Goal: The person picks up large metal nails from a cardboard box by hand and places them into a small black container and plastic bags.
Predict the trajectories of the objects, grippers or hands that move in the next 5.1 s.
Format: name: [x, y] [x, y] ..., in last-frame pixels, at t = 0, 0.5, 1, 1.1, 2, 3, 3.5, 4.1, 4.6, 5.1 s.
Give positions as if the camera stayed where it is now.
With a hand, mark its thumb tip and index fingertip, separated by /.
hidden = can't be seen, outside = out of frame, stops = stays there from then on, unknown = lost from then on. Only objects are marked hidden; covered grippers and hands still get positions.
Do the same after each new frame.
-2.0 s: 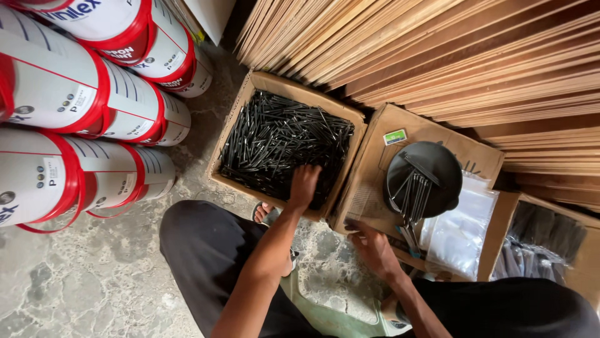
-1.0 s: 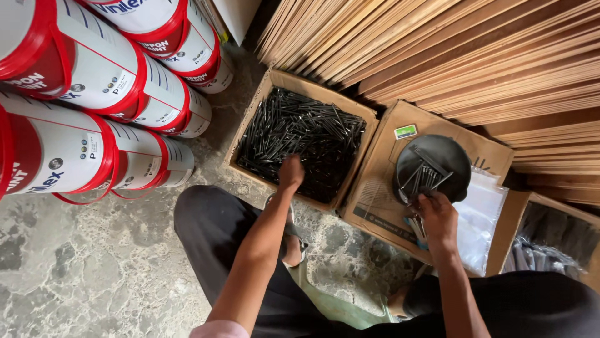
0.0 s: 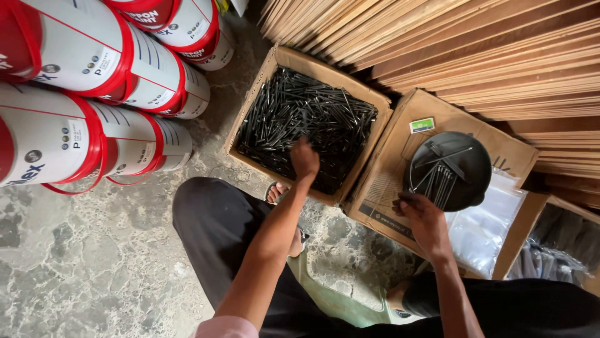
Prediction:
bunch of metal nails: [304, 139] [426, 190] [440, 190] [438, 189] hidden hidden hidden hidden hidden hidden
bunch of metal nails: hidden hidden hidden hidden hidden hidden hidden hidden [429, 179] [443, 194]
left hand: [310, 146]/[308, 144] [409, 193]/[420, 191] [328, 150]/[330, 147] [307, 144]/[306, 144] [319, 147]/[317, 148] [361, 163]/[359, 164] [302, 156]/[301, 148] [310, 146]/[310, 137] [435, 175]/[434, 167] [327, 154]/[328, 154]
right hand: [403, 204]/[401, 195] [434, 197]/[434, 188] [435, 199]/[428, 197] [432, 197]/[427, 195] [419, 197]/[418, 190] [442, 202]/[442, 198] [444, 193]/[445, 190] [399, 199]/[398, 193] [412, 203]/[418, 188] [434, 202]/[434, 197]

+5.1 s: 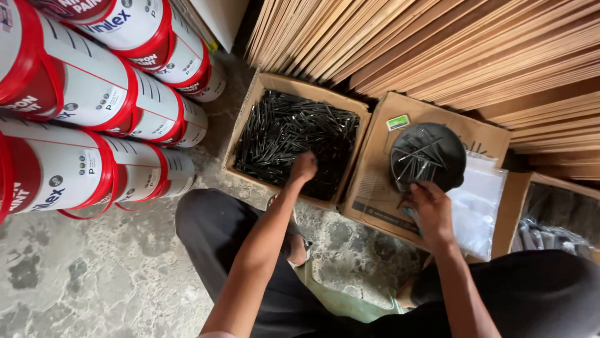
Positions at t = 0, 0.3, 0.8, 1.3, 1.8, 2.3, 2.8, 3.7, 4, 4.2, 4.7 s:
bunch of metal nails: hidden hidden hidden [304, 135] [351, 139] [407, 181] [419, 170] hidden hidden hidden hidden
bunch of metal nails: hidden hidden hidden hidden hidden hidden hidden hidden [328, 136] [346, 130] [378, 177]
left hand: [317, 160]/[317, 160] [299, 169]/[299, 167] [306, 153]/[309, 141] [309, 145]/[311, 141] [360, 144]/[355, 141] [341, 150]/[338, 146] [306, 162]/[306, 163] [320, 143]/[321, 141] [332, 143]/[334, 139] [349, 137]/[348, 130] [383, 177]/[379, 172]
right hand: [413, 185]/[413, 181] [426, 184]/[429, 181] [401, 180]/[402, 174] [398, 179]/[397, 174] [374, 187]/[377, 177] [400, 185]/[401, 180] [412, 180]/[414, 173] [370, 194]/[366, 189] [367, 201]/[364, 194] [371, 203]/[369, 197] [381, 206]/[380, 203]

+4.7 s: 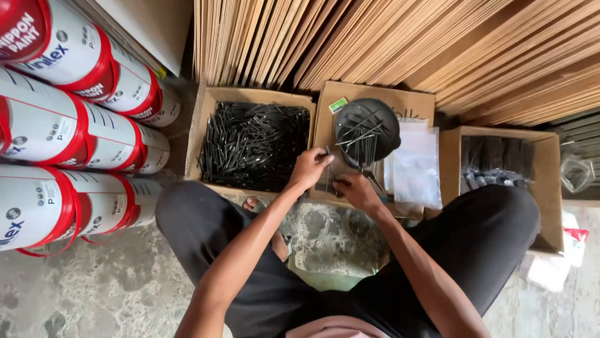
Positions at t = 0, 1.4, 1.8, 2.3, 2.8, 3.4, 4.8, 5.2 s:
bunch of metal nails: [327, 156] [376, 151] hidden hidden hidden hidden hidden hidden
left hand: [331, 155]/[328, 152] [323, 160]/[326, 155] [303, 163]/[304, 160] [273, 177]/[271, 173] [274, 173]/[275, 170] [274, 176]/[272, 177] [277, 180]/[275, 178] [275, 181]/[277, 171]
right hand: [334, 180]/[334, 179] [376, 150]/[378, 147] [360, 164]/[359, 160] [318, 182]/[316, 179] [324, 178]/[321, 174] [329, 183]/[326, 178] [339, 166]/[337, 161] [330, 170]/[325, 167]

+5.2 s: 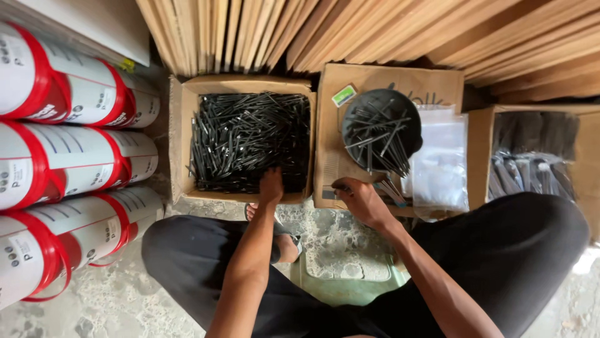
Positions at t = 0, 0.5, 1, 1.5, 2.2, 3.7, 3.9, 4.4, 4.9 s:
bunch of metal nails: hidden [274, 148] [363, 188] [401, 158] [394, 162] hidden hidden hidden hidden
large metal nail: hidden hidden hidden hidden hidden hidden hidden [290, 148] [360, 205]
left hand: [276, 181]/[278, 169] [281, 150]/[282, 149] [355, 205]/[371, 199] [339, 184]/[350, 176] [285, 172]/[289, 163] [279, 184]/[280, 184] [277, 183]/[278, 184] [291, 161]/[289, 158] [369, 202]/[358, 196]
right hand: [338, 191]/[333, 186] [336, 197]/[333, 192] [364, 180]/[357, 180] [396, 164]/[398, 155] [389, 168]/[389, 158] [340, 205]/[337, 196] [337, 207]/[336, 198] [344, 223]/[343, 210] [354, 219]/[353, 212]

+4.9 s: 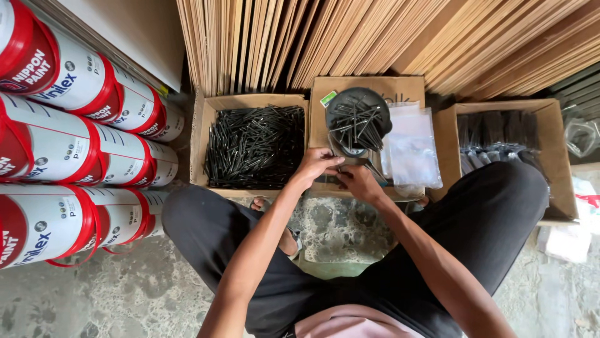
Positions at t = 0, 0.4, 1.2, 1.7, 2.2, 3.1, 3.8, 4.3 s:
clear plastic bag: [412, 148] [412, 148] [412, 148] [412, 145] [408, 142] [363, 183] [355, 165] [355, 165]
large metal nail: [339, 165] [363, 158] hidden hidden hidden hidden hidden hidden
left hand: [345, 159]/[338, 159] [317, 146]/[317, 148] [397, 181]/[403, 166] [399, 186]/[406, 168] [404, 187]/[407, 167] [357, 180]/[355, 179] [355, 175]/[352, 178] [352, 172]/[353, 171]
right hand: [335, 177]/[335, 174] [351, 167]/[355, 161] [411, 149]/[415, 139] [413, 147]/[414, 148] [424, 134]/[426, 142] [387, 175]/[383, 179] [365, 169]/[368, 160] [363, 174]/[360, 172]

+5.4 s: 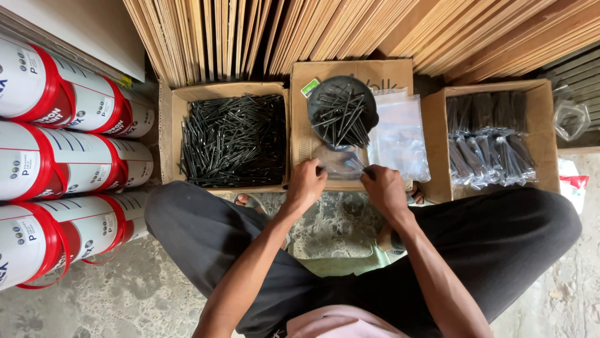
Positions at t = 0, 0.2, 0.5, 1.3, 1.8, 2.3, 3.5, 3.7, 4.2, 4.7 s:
clear plastic bag: [339, 164] [348, 168] [347, 164] [338, 166] [343, 178] [341, 169] [342, 174] [339, 174] [331, 175] [335, 167]
left hand: [328, 176]/[325, 172] [337, 163]/[337, 160] [331, 158]/[327, 148] [328, 171]/[326, 160] [330, 181]/[329, 175] [327, 178]/[326, 172] [323, 178]/[332, 174] [320, 177]/[328, 168] [316, 177]/[321, 170] [318, 171]/[321, 168]
right hand: [362, 177]/[363, 175] [364, 164]/[360, 167] [375, 160]/[368, 162] [340, 179]/[356, 167] [350, 189]/[351, 166] [360, 174]/[362, 168] [356, 178]/[360, 170] [350, 158]/[355, 155] [342, 153]/[339, 141] [368, 138]/[365, 137]

